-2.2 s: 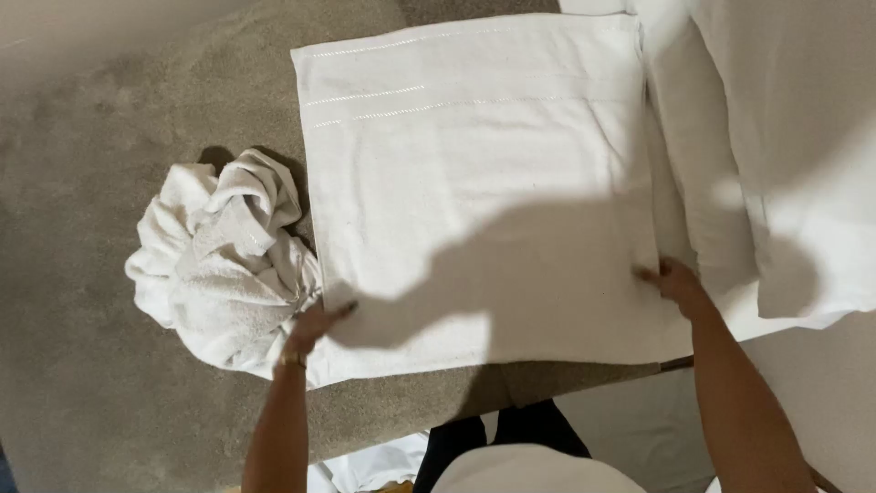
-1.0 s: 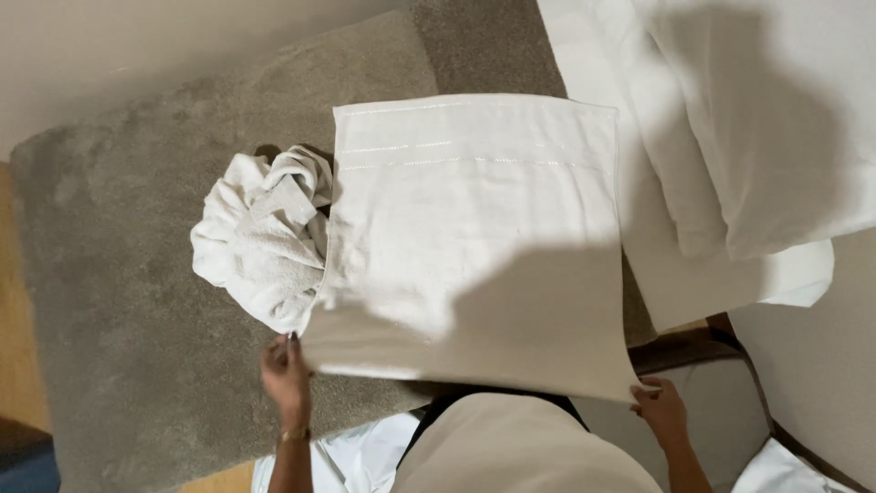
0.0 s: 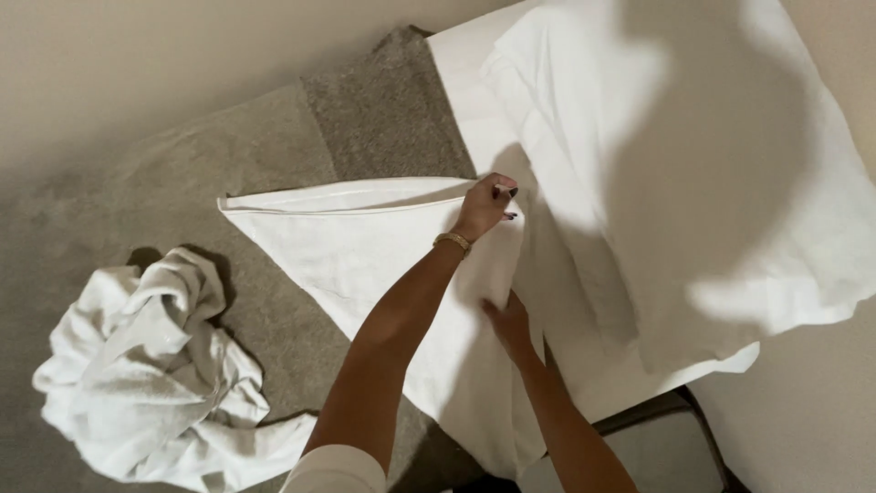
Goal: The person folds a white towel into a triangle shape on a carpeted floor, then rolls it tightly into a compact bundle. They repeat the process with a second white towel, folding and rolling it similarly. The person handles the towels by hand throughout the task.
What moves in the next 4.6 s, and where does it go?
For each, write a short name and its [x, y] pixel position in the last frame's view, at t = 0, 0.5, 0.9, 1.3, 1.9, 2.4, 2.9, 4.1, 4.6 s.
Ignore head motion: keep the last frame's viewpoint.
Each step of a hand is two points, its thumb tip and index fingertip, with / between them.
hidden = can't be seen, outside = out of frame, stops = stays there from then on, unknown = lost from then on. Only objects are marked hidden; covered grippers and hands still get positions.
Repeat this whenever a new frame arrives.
white towel with woven border stripes: [418, 281] [424, 260] [435, 271] [414, 260] [413, 259] [424, 255] [431, 254] [428, 259] [426, 261]
left hand: [506, 194]/[516, 186] [533, 198]/[534, 188] [476, 204]/[483, 195] [312, 218]/[318, 192] [284, 205]/[276, 194] [250, 194]/[233, 182] [428, 296]/[430, 267] [496, 385]/[498, 343] [510, 363]/[519, 336]
right hand: [477, 293]/[501, 281] [500, 292]/[513, 292] [505, 314]/[518, 308] [437, 224]/[430, 200] [417, 196]/[425, 192] [435, 183]/[446, 177] [522, 304]/[522, 292] [517, 341]/[526, 341] [524, 345]/[532, 343]

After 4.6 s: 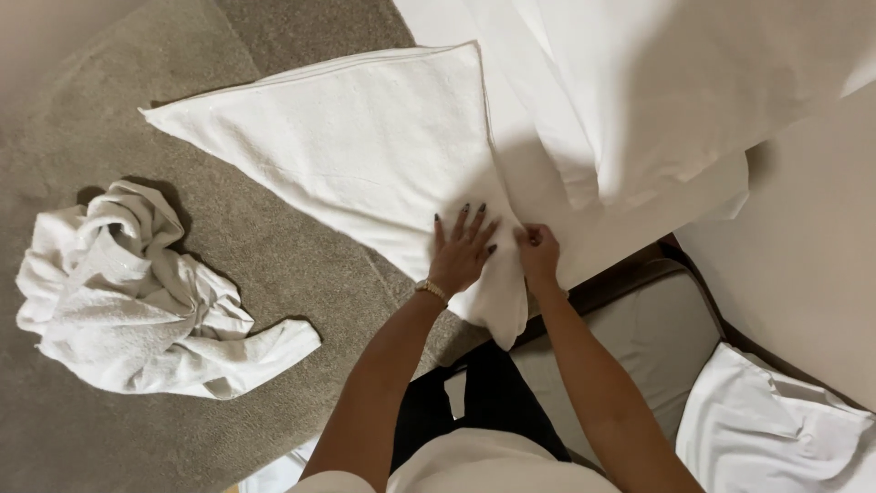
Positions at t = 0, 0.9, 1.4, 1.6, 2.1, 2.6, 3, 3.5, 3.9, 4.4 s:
white towel with woven border stripes: [390, 162] [383, 158] [385, 163] [380, 151] [391, 156] [398, 164] [396, 174] [412, 158] [400, 152] [397, 142]
left hand: [496, 248]/[501, 220] [487, 343]/[508, 303] [428, 299]/[443, 258] [326, 235]/[313, 193] [236, 145]/[257, 157] [218, 131]/[224, 139] [178, 102]/[168, 105] [227, 31]/[198, 33] [234, 94]/[226, 100] [254, 81]/[253, 95]
right hand: [510, 230]/[520, 228] [507, 347]/[529, 322] [526, 346]/[534, 341] [526, 336]/[537, 332] [562, 343]/[564, 349] [606, 377]/[598, 358] [648, 326]/[647, 329] [631, 307]/[627, 302] [627, 274]/[631, 279] [483, 184]/[498, 168]

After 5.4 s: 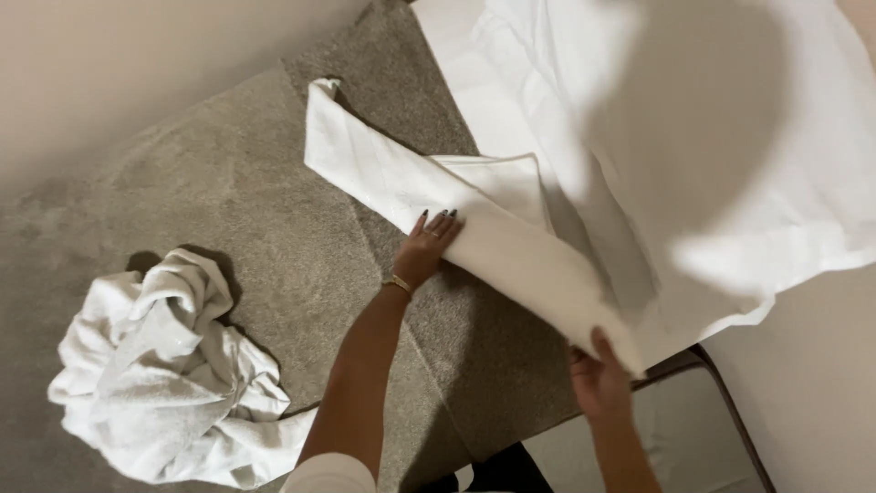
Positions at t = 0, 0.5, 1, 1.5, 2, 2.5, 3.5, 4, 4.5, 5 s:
white towel with woven border stripes: [472, 226] [659, 331] [461, 233] [433, 226] [431, 243] [438, 254] [420, 235] [419, 250] [409, 278] [405, 264]
left hand: [438, 241]/[462, 220] [535, 346]/[563, 314] [459, 293]/[464, 277] [418, 271]/[410, 259] [429, 293]/[424, 287] [451, 346]/[449, 341] [340, 144]/[344, 161] [297, 150]/[290, 150] [247, 228]/[244, 235] [252, 210]/[246, 215]
right hand: [600, 329]/[611, 314] outside [441, 119]/[421, 98] [471, 323]/[475, 310] [509, 383]/[544, 366] [518, 432]/[531, 430] [456, 366]/[478, 362] [488, 378]/[514, 374] [504, 319]/[528, 302] [454, 228]/[465, 213]

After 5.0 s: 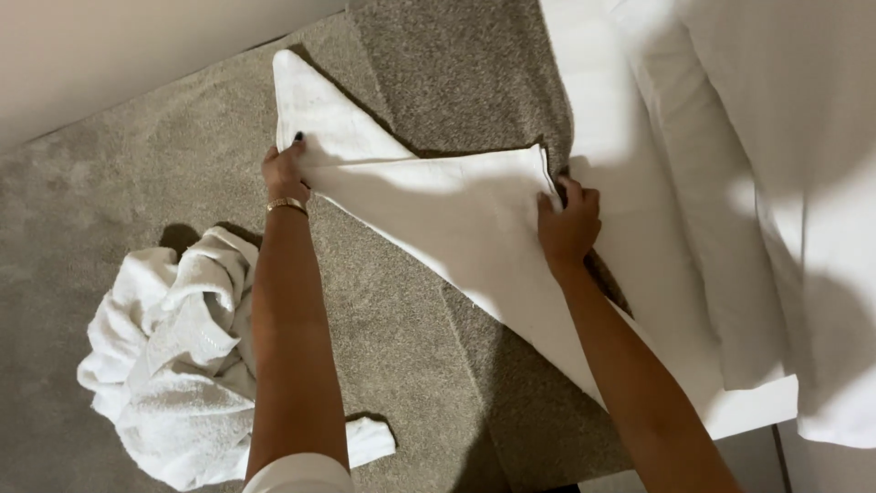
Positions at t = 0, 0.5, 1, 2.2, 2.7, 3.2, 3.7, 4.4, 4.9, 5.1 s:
white towel with woven border stripes: [472, 230] [475, 216] [461, 230] [470, 225] [485, 200] [487, 198] [485, 221] [484, 229] stops
left hand: [300, 136]/[291, 141] [293, 104]/[286, 113] [319, 201]/[308, 194] [417, 275]/[431, 267] [428, 256]/[424, 258] [433, 241]/[418, 246] [512, 300]/[492, 291] [544, 314]/[522, 309] [534, 324]/[517, 319] [541, 328]/[521, 325]
right hand: [542, 198]/[559, 182] [535, 166]/[561, 148] [536, 224]/[546, 211] [541, 169]/[555, 150] [552, 125]/[565, 108] [552, 120]/[565, 106] [611, 326]/[629, 311] [660, 391]/[665, 381] [688, 421]/[689, 407] [669, 428]/[679, 419]

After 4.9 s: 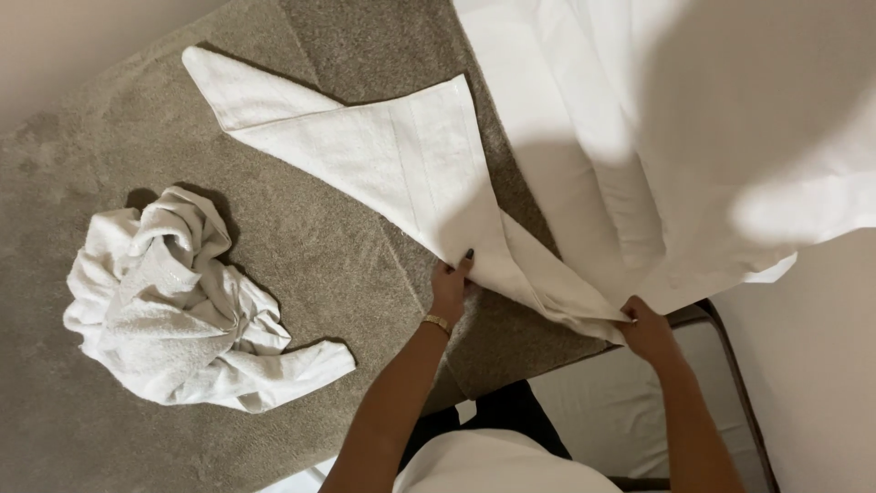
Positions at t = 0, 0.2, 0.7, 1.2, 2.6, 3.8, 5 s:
white towel with woven border stripes: [418, 178] [420, 181] [422, 166] [414, 151] [402, 140] [408, 139] [416, 145]
left hand: [471, 253]/[461, 255] [474, 253]/[463, 258] [388, 197]/[398, 201] [390, 187]/[389, 192] [277, 113]/[292, 116] [261, 80]/[265, 68] [281, 67]/[257, 35]
right hand: [618, 324]/[621, 314] [608, 338]/[619, 331] [522, 166]/[528, 157] [458, 112]/[475, 97] [377, 163]/[373, 132] [385, 165]/[377, 136] [317, 125]/[313, 97]

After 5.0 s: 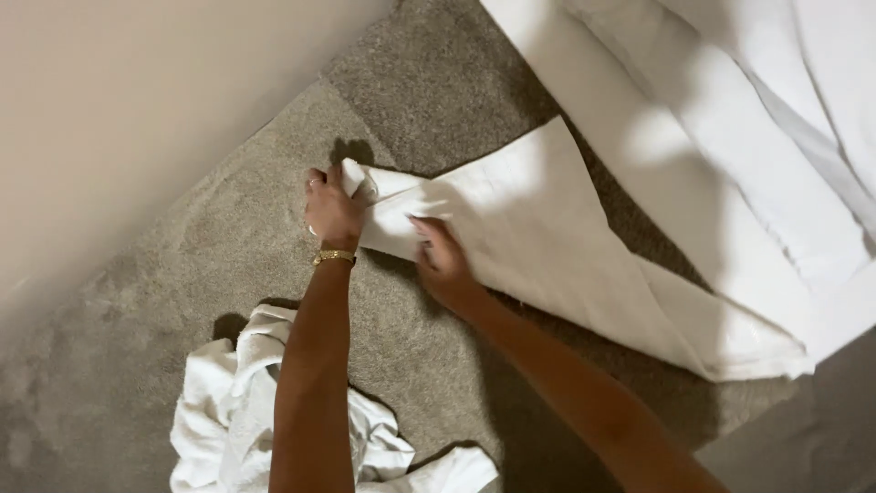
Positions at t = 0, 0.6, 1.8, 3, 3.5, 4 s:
white towel with woven border stripes: [534, 233] [533, 235] [533, 245] [518, 257] [509, 256] [507, 251]
left hand: [368, 189]/[339, 166] [351, 186]/[333, 175] [372, 215]/[358, 193] [382, 253]/[390, 235] [421, 252]/[389, 224] [422, 245]/[402, 230]
right hand: [424, 244]/[416, 216] [358, 196]/[365, 190] [367, 219]/[392, 205] [396, 216]/[412, 226] [429, 234]/[445, 229] [420, 235]/[443, 231]

